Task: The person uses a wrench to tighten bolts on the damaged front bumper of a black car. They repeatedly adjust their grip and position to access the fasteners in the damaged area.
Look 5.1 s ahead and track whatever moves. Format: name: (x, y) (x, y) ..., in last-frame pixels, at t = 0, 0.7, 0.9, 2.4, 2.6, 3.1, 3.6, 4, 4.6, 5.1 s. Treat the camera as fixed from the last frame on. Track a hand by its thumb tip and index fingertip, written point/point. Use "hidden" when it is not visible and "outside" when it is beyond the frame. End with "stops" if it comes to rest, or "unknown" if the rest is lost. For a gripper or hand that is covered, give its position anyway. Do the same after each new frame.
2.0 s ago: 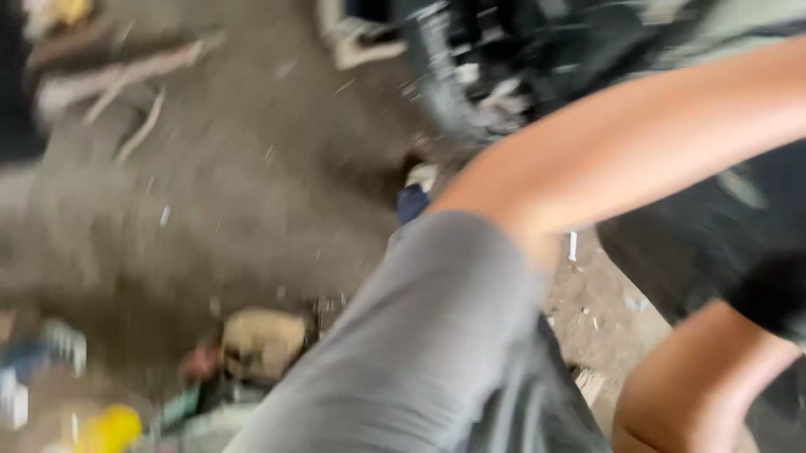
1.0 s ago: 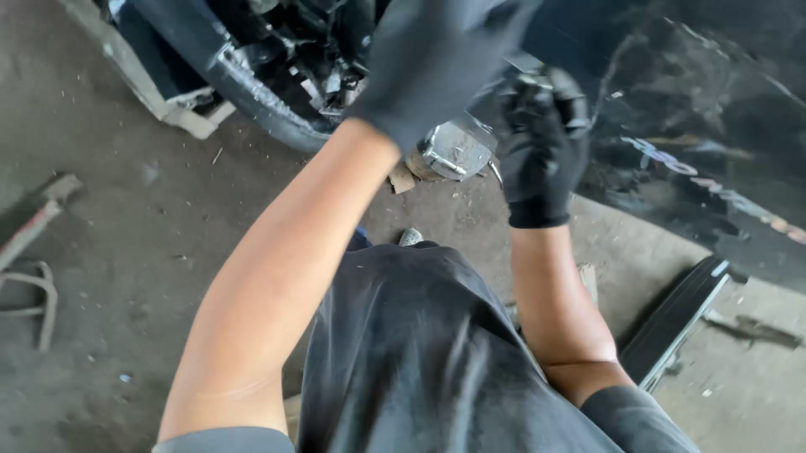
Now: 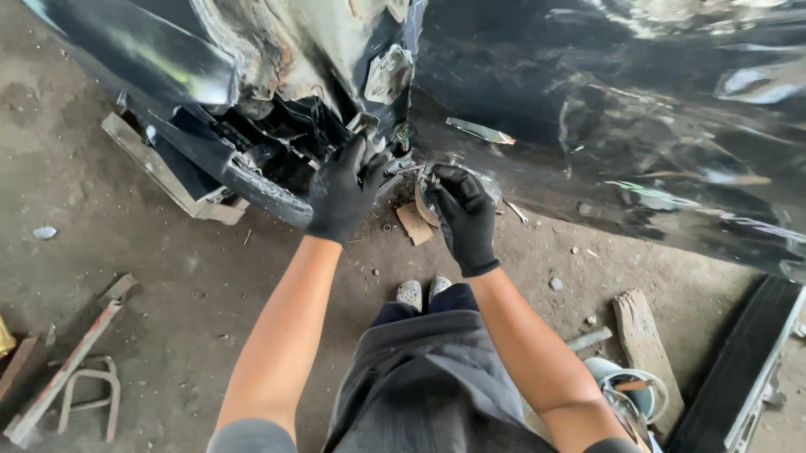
silver open-end wrench: (401, 170) (356, 152) (354, 158) (394, 179) stops
small metal bolt: (429, 179) (429, 149) (432, 149) hidden hidden hidden hidden hidden hidden (430, 127)
left hand: (384, 156)/(372, 136) (379, 139)/(370, 133) (379, 145)/(369, 139) (395, 185)/(396, 169) (394, 188)/(398, 165) (391, 189)/(393, 172) (391, 188)/(397, 165) stops
right hand: (436, 189)/(438, 171) (434, 163)/(444, 151) (438, 163)/(447, 152) (424, 139)/(422, 138) (426, 134)/(420, 141) (425, 136)/(419, 134) (425, 126)/(415, 124) (419, 130)/(418, 131) (422, 131)/(415, 133) (426, 126)/(411, 137)

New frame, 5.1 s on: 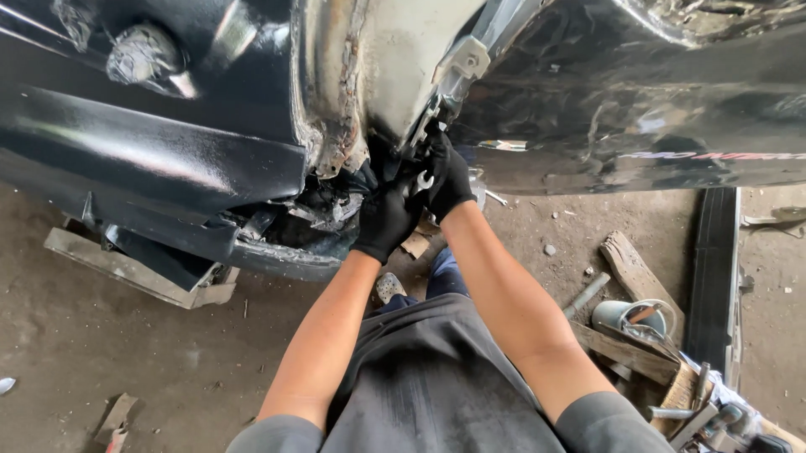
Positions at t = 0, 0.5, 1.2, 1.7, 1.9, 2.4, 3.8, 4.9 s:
silver open-end wrench: (423, 181) (425, 183) (426, 181) (430, 185) (427, 182) hidden (433, 220) hidden
left hand: (421, 192)/(420, 170) (425, 194)/(422, 166) (425, 191)/(421, 175) (425, 195)/(423, 175) (425, 191)/(420, 178) (429, 211)/(433, 182) (424, 195)/(452, 152) (417, 174)/(447, 140)
right hand: (438, 126)/(425, 140) (438, 121)/(422, 126) (436, 125)/(423, 136) (439, 124)/(424, 128) (439, 126)/(424, 134) (453, 187)/(446, 186) (431, 194)/(440, 161) (432, 175)/(433, 165)

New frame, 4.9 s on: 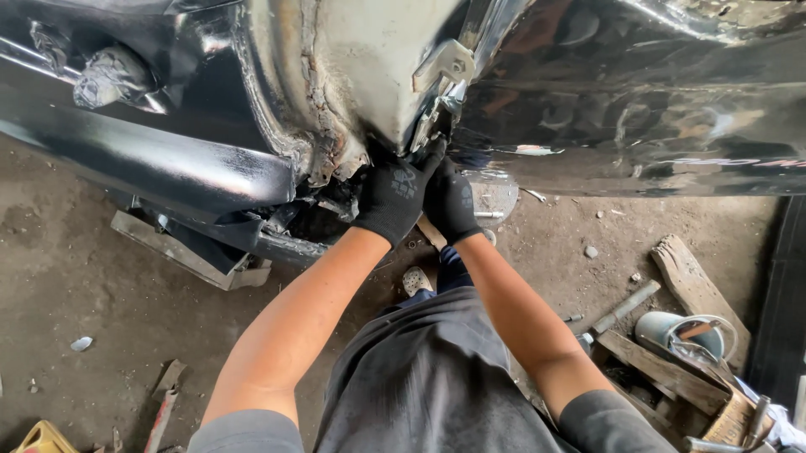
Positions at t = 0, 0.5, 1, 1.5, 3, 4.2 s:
silver open-end wrench: hidden hidden (411, 213) (428, 195) hidden hidden
T-handle socket wrench: (489, 215) (489, 215) (489, 215) (489, 215) (495, 267) (502, 190)
left hand: (412, 174)/(442, 140) (412, 170)/(439, 137) (408, 172)/(442, 138) (410, 172)/(432, 133) (449, 203)/(418, 169) (481, 176)/(487, 171)
right hand: (430, 175)/(432, 164) (411, 187)/(425, 155) (443, 210)/(442, 205) (488, 242)/(488, 245) (507, 278)/(502, 262) (512, 222)/(513, 197)

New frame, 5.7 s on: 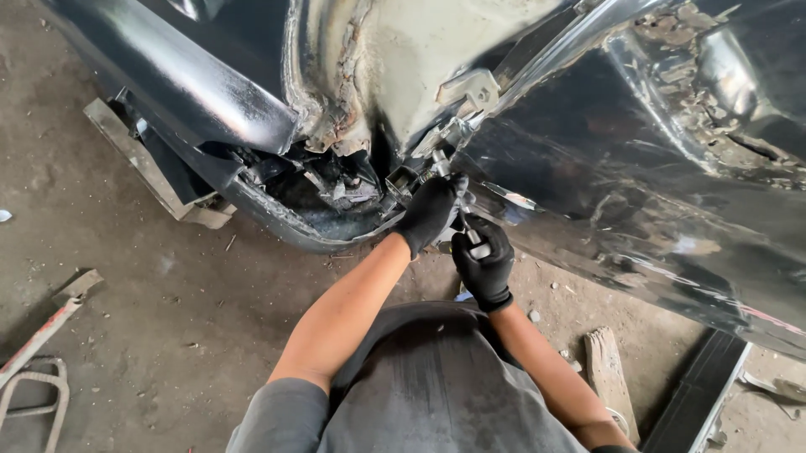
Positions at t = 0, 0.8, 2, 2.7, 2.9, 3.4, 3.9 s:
left hand: (461, 179)/(467, 194) (457, 171)/(460, 177) (468, 164)/(465, 185) (466, 167)/(460, 186) (467, 168)/(462, 186) (470, 167)/(464, 178) (475, 180)/(477, 193)

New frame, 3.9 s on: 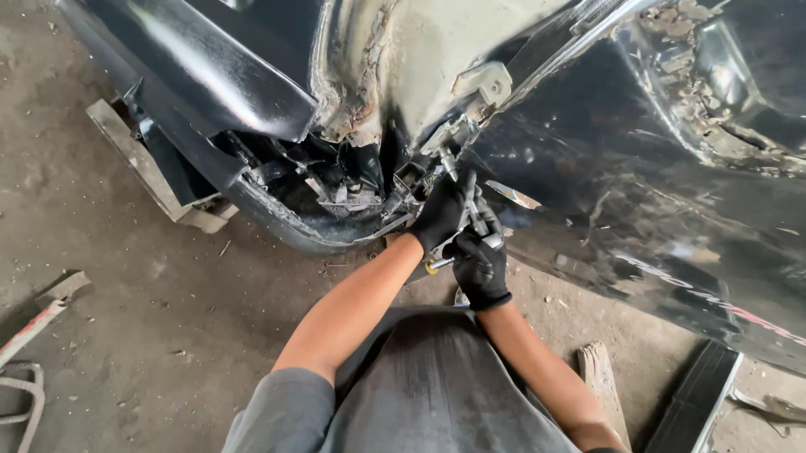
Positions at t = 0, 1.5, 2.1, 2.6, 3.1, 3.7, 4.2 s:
left hand: (475, 177)/(476, 191) (472, 179)/(459, 172) (471, 183)/(455, 179) (458, 178)/(466, 189) (465, 168)/(461, 184) (466, 174)/(458, 173) (466, 173)/(455, 181)
right hand: (463, 236)/(474, 204) (475, 241)/(474, 248) (473, 238)/(473, 250) (459, 240)/(467, 240) (457, 233)/(468, 213) (462, 238)/(468, 224) (464, 237)/(465, 221)

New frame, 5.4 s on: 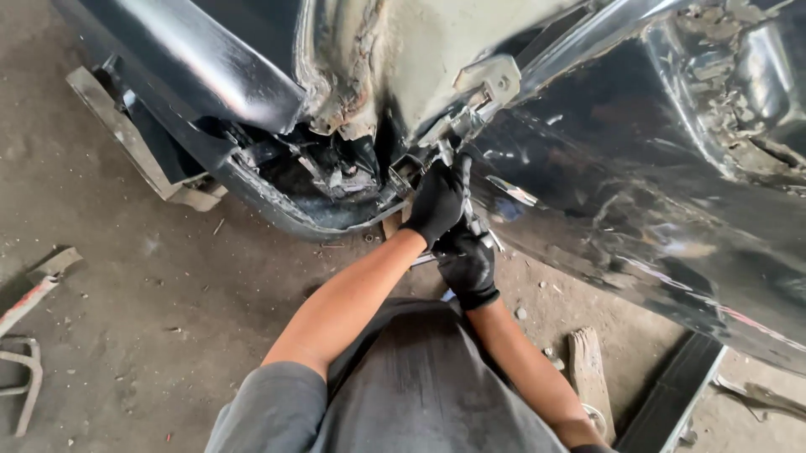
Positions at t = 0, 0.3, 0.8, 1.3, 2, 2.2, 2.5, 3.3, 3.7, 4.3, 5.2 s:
left hand: (461, 177)/(452, 165) (466, 174)/(454, 176) (463, 168)/(454, 171) (471, 178)/(462, 190) (466, 187)/(468, 165) (471, 186)/(468, 166) (477, 175)/(455, 167) (468, 198)/(470, 176) (474, 194)/(460, 171) (461, 193)/(468, 166) (475, 176)/(450, 170)
right hand: (450, 238)/(461, 235) (455, 241)/(466, 232) (457, 233)/(462, 218) (450, 244)/(458, 233) (456, 238)/(453, 241) (480, 233)/(465, 225) (457, 234)/(469, 221) (460, 230)/(458, 221) (460, 237)/(472, 226) (449, 235)/(462, 224) (453, 230)/(467, 218)

